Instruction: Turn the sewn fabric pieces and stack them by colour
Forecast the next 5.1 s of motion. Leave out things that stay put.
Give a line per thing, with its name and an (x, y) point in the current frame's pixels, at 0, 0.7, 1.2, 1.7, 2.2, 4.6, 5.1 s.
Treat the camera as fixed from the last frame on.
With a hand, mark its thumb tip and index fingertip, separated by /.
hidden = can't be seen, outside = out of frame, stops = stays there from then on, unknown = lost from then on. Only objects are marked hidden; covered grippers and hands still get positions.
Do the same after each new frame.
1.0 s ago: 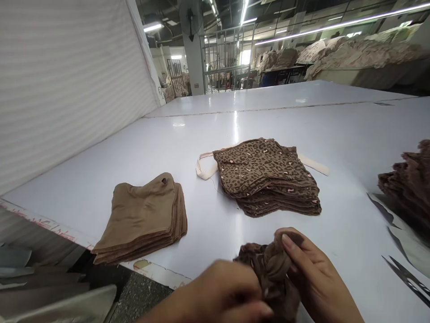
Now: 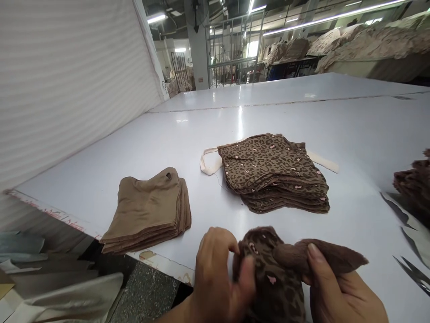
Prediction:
brown and leopard-print sewn fabric piece: (275, 274) (278, 274) (268, 279) (265, 287) (271, 260) (250, 270) (256, 300)
left hand: (250, 255)/(244, 259) outside (260, 242)/(255, 260) (260, 240)/(249, 261) (280, 290)/(256, 282) (230, 219)/(230, 240) (260, 260)/(248, 285)
right hand: (301, 245)/(292, 251) (285, 225)/(285, 243) (266, 273)/(261, 264) (279, 262)/(271, 245) (272, 248)/(269, 254) unknown

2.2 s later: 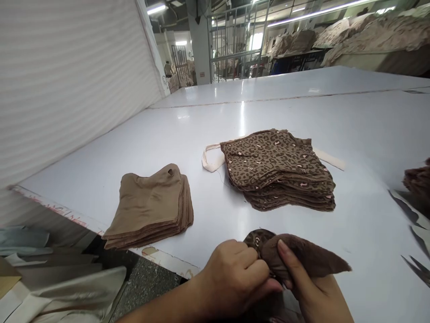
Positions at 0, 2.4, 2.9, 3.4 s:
brown and leopard-print sewn fabric piece: (275, 258) (254, 269) (261, 299) (271, 295)
left hand: (286, 290)/(260, 281) (233, 217)/(233, 238) (265, 259)/(252, 284) (255, 261)/(248, 291)

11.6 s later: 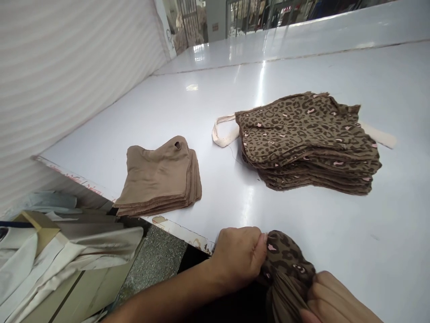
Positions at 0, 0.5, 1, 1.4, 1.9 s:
brown and leopard-print sewn fabric piece: (286, 274) (280, 303) (313, 302) (314, 304) (274, 273)
left hand: (264, 237)/(257, 253) (280, 289)/(272, 283) (310, 318)/(282, 306) outside (263, 262)/(255, 268)

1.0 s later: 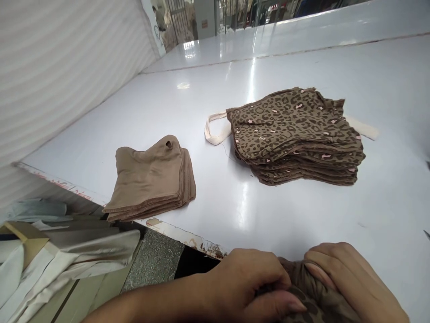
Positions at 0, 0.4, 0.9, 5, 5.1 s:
brown and leopard-print sewn fabric piece: (304, 292) (305, 294) (267, 267) (290, 303) (295, 306)
left hand: (302, 308)/(275, 299) (287, 322)/(259, 322) (256, 257)/(249, 264) (285, 305)/(251, 301) (287, 314)/(249, 305)
right hand: (307, 265)/(297, 268) (312, 260)/(306, 261) unknown

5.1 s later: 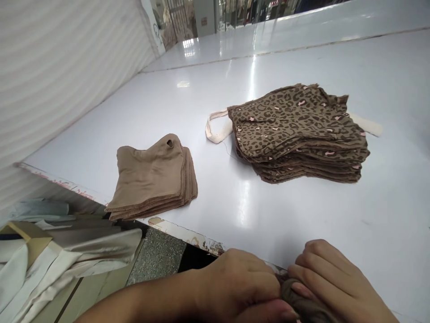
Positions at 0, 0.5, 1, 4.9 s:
brown and leopard-print sewn fabric piece: (301, 303) (304, 299) (298, 300) (259, 258)
left hand: (293, 311)/(254, 302) (296, 308)/(276, 285) outside (251, 252)/(257, 258)
right hand: (297, 282)/(290, 289) (292, 260)/(304, 290) (306, 278)/(310, 296) (264, 246)/(256, 225)

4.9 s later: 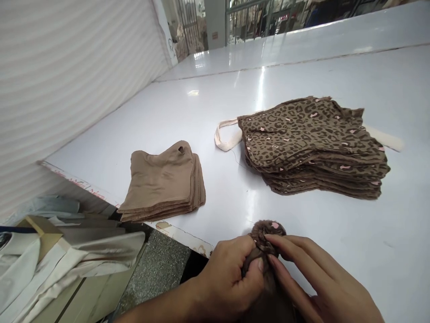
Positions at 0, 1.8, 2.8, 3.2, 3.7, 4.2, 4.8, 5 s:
brown and leopard-print sewn fabric piece: (270, 274) (273, 275) (278, 278) (286, 280) (267, 267) (269, 268) (269, 278) (268, 277)
left hand: (262, 267)/(269, 274) (272, 257)/(250, 260) (260, 258)/(261, 264) (291, 271)/(276, 273) (277, 286)/(266, 265) (261, 238)/(256, 249) (267, 257)/(261, 264) (261, 255)/(256, 261)
right hand: (276, 262)/(267, 238) (289, 263)/(285, 265) (293, 251)/(311, 281) (286, 252)/(298, 281) (284, 253)/(297, 277) unknown

